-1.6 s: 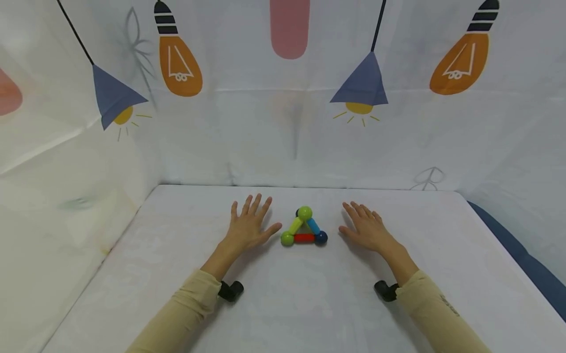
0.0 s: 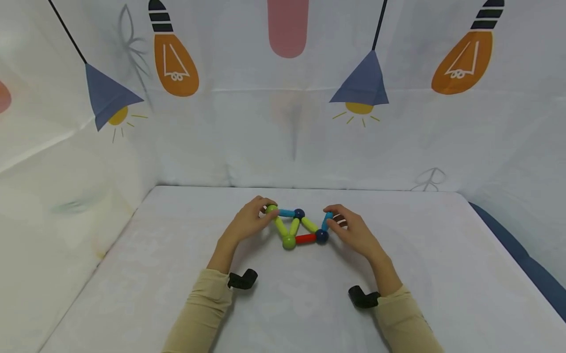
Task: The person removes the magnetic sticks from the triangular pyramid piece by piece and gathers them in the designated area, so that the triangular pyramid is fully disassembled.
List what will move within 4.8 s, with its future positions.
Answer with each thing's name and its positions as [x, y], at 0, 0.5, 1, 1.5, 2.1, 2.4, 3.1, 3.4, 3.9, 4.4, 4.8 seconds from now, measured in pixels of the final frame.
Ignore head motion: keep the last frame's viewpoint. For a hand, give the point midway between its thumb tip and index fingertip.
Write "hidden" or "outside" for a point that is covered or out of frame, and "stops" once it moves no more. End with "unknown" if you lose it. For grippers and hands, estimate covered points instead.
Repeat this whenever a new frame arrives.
green magnetic ball: [272, 210] [272, 229] [283, 233] [282, 238] [282, 238] [282, 237] [286, 201] [286, 200] [287, 204] stops
green magnetic ball: [289, 241] [299, 251] [312, 253] [314, 254] [312, 248] [313, 247] [316, 250] stops
navy magnetic ball: [299, 214] [302, 221] [310, 224] [313, 224] stops
navy magnetic ball: [322, 236] [330, 239] [336, 238] [343, 236] stops
lime magnetic stick: [280, 226] [285, 241] [298, 244] [298, 246] [297, 245] [298, 245] [298, 249] [298, 249] [300, 250] [300, 249] [292, 240]
lime magnetic stick: [294, 227] [301, 235] [310, 232] hidden hidden hidden hidden hidden hidden hidden [316, 237]
lime magnetic stick: [310, 225] [315, 230] hidden hidden [331, 231] [331, 231] hidden hidden hidden hidden hidden
blue magnetic stick: [286, 213] [288, 226] [296, 229] [295, 228] [302, 227] stops
blue magnetic stick: [326, 222] [345, 236] [354, 234] [354, 232] [360, 236] stops
left hand: [278, 212] [277, 232] [289, 238] [287, 243] [287, 243] [286, 241] [289, 202] [289, 200] [303, 239] [305, 256] [297, 246]
right hand: [328, 219] [347, 235] [302, 230] [294, 230] [295, 249] [297, 252] [308, 253] [310, 259] stops

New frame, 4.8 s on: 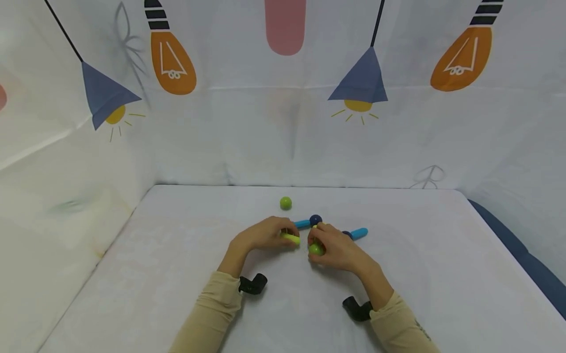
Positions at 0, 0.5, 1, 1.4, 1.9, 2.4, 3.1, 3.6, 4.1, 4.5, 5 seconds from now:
green magnetic ball: [316, 250] [317, 252] [316, 256] [316, 256] [315, 261] [315, 263] [315, 263] [315, 268] stops
navy magnetic ball: [316, 221] [316, 221] [316, 221] [316, 221] [313, 229] [312, 229] [312, 229] [308, 233] [305, 234] [298, 235] [297, 233]
lime magnetic stick: [291, 238] [262, 215] stops
lime magnetic stick: [315, 229] [315, 229] [315, 229] [315, 229] [314, 244] [314, 245] [314, 245] [312, 249] [310, 252] [307, 250] [306, 247]
lime magnetic stick: hidden hidden hidden [327, 230] [323, 232] [323, 233] [322, 234] [319, 237] [317, 238] [319, 237] hidden
blue magnetic stick: [302, 225] [302, 225] [302, 225] [302, 225] [299, 231] [275, 221] [260, 224] stops
left hand: [296, 245] [268, 219] [267, 219] [298, 224] [304, 235] [281, 226] [264, 228] [280, 225] [308, 238] [302, 239] [302, 238]
right hand: [312, 254] [312, 257] [315, 243] [325, 230] [323, 236] [322, 236] [321, 238] [318, 240] [316, 240] [318, 236] [306, 251]

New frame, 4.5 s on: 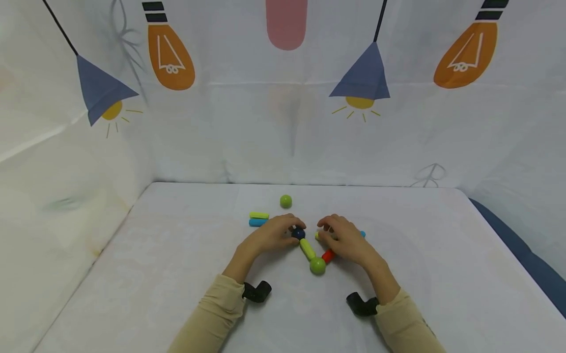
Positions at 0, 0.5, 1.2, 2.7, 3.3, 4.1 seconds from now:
green magnetic ball: [317, 266] [315, 267] [319, 266] [312, 249] stops
navy magnetic ball: [298, 233] [297, 231] [272, 198] [270, 203] stops
lime magnetic stick: [308, 249] [306, 246] [306, 250] [298, 249] [274, 235] [261, 229]
lime magnetic stick: [319, 236] hidden hidden [327, 227] [329, 228] [324, 227]
blue magnetic stick: [362, 234] [356, 237] [357, 234] [362, 239] [363, 243] [369, 244]
red magnetic stick: [328, 256] [328, 254] [328, 251] hidden hidden [324, 245]
left hand: [302, 238] [303, 237] [276, 200] [301, 254] [275, 240] [264, 232]
right hand: [318, 235] [306, 250] [309, 258] [308, 253] [307, 252] [318, 250]

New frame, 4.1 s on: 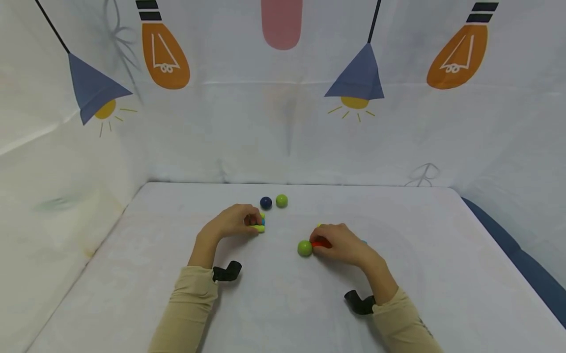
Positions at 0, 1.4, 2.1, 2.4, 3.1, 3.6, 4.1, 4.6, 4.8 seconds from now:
green magnetic ball: [304, 248] [285, 227] [250, 201] stops
navy magnetic ball: hidden hidden hidden hidden [322, 238] [306, 242] [312, 242] stops
lime magnetic stick: [319, 227] [315, 229] [313, 230] [309, 230] [307, 235] [292, 244] [299, 246] [298, 246] [295, 251]
blue magnetic stick: [364, 243] [357, 244] [353, 245] [351, 245] [338, 235] [297, 233] [303, 236] stops
red magnetic stick: [319, 244] [312, 247] [310, 249] [308, 249] [307, 254] [322, 249] [324, 244] stops
left hand: [259, 231] [289, 231] [251, 201] [251, 200] [306, 239] [294, 250] [299, 253] stops
right hand: [314, 249] [306, 252] [303, 254] [302, 253] [306, 260] [318, 263] [313, 246] stops

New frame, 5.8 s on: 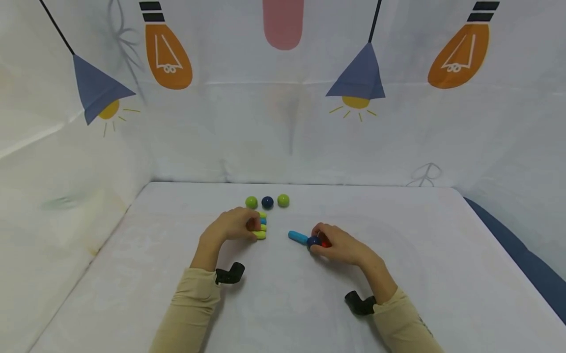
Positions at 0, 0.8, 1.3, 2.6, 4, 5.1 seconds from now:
navy magnetic ball: [313, 242] [312, 246] [311, 248] [312, 249] [307, 234] [296, 201]
blue magnetic stick: [298, 237] [297, 242] [271, 237] [257, 237] stops
red magnetic stick: [325, 244] [325, 246] [326, 245] [327, 248] [322, 251] [317, 252]
left hand: [256, 239] [298, 248] [271, 243] [273, 236] [309, 239] [303, 206]
right hand: [313, 246] [310, 251] [311, 251] [318, 254] [319, 260] [318, 249]

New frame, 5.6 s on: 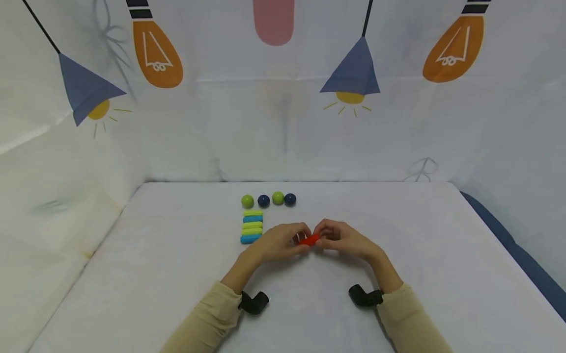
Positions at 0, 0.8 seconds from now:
red magnetic stick: [309, 240] [255, 246]
left hand: [310, 248] [251, 251]

